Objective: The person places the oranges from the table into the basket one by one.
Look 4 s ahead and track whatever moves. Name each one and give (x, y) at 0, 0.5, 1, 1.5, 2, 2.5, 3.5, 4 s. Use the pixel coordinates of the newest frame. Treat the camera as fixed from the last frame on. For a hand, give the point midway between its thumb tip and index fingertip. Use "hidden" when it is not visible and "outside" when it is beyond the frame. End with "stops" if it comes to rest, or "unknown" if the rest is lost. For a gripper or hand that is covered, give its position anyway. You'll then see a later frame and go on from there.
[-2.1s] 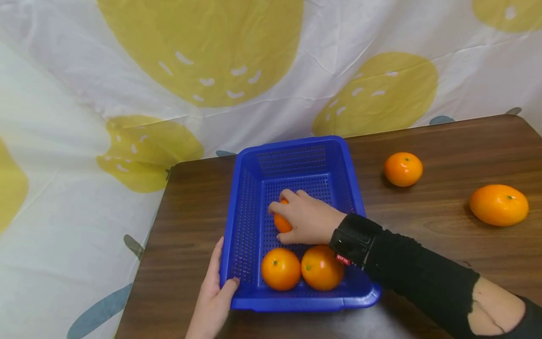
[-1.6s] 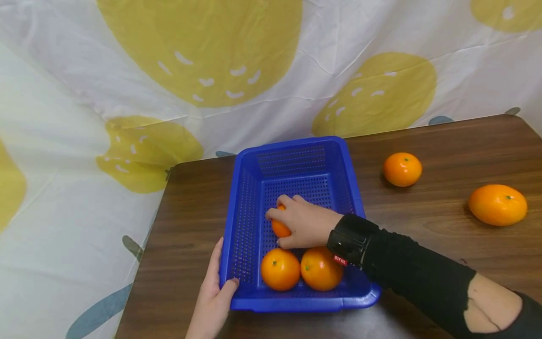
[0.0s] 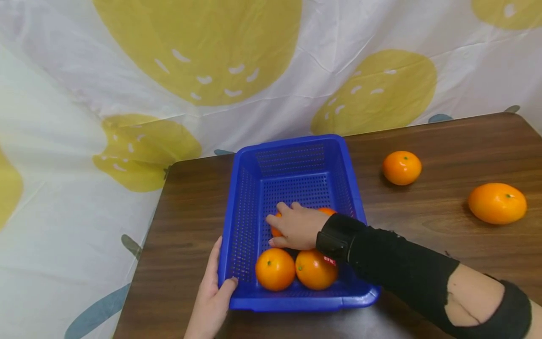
right hand: (264, 228) (263, 226) (264, 223) (264, 218) (264, 212) (271, 206) (287, 199) (299, 197)

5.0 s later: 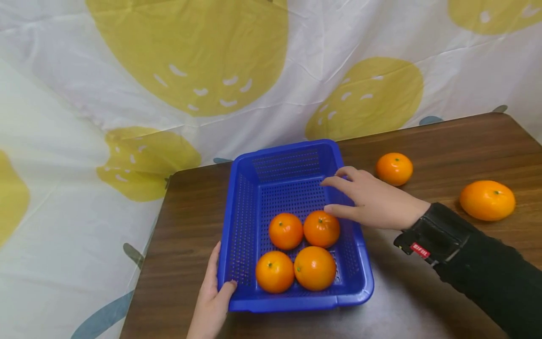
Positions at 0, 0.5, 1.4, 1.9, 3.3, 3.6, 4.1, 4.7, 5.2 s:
right hand: (317, 196) (332, 193) (359, 196) (379, 193) (434, 176) (438, 177) (441, 183) (438, 191) (438, 192)

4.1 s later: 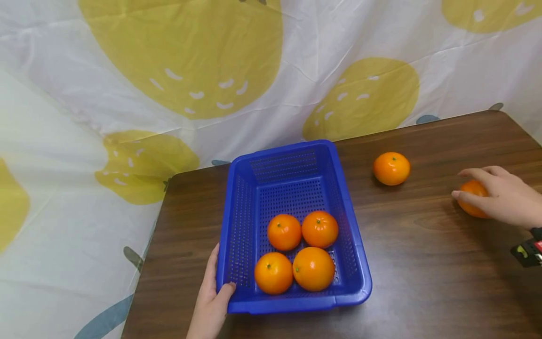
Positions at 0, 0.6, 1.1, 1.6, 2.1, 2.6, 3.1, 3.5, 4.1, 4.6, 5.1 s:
light orange: (484, 198) (482, 197) (482, 197) (478, 196) (466, 192) (446, 189) (428, 185) (418, 184) (397, 177) (383, 172) (365, 167)
right hand: (438, 181) (436, 189) (435, 191) (432, 190) (423, 187) (407, 185) (390, 182) (382, 181) (363, 176) (351, 174) (336, 172)

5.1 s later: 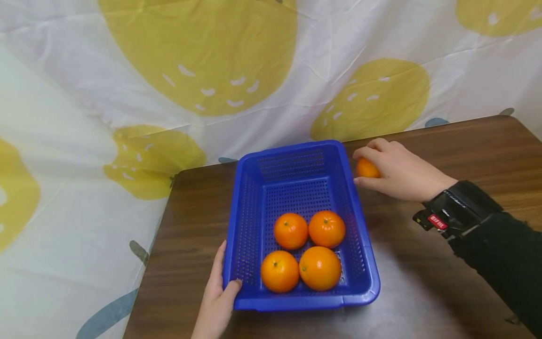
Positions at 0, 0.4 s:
light orange: (375, 169) (359, 167)
right hand: (344, 172) (330, 170)

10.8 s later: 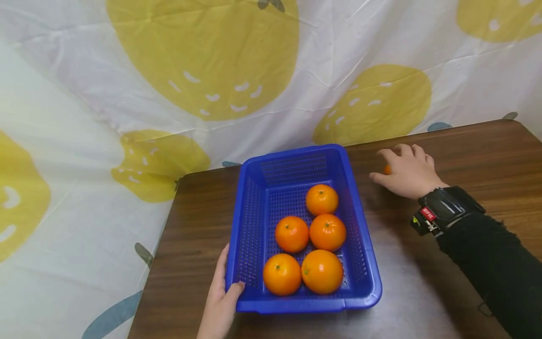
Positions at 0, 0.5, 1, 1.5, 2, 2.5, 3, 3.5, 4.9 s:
glossy orange: (402, 174) (402, 174) (402, 174) (402, 174) (400, 171) (399, 170) (399, 171) (400, 173) (384, 161)
right hand: (361, 163) (366, 164) (365, 166) (366, 167) (371, 171) (372, 170) (372, 171) (372, 173) (355, 164)

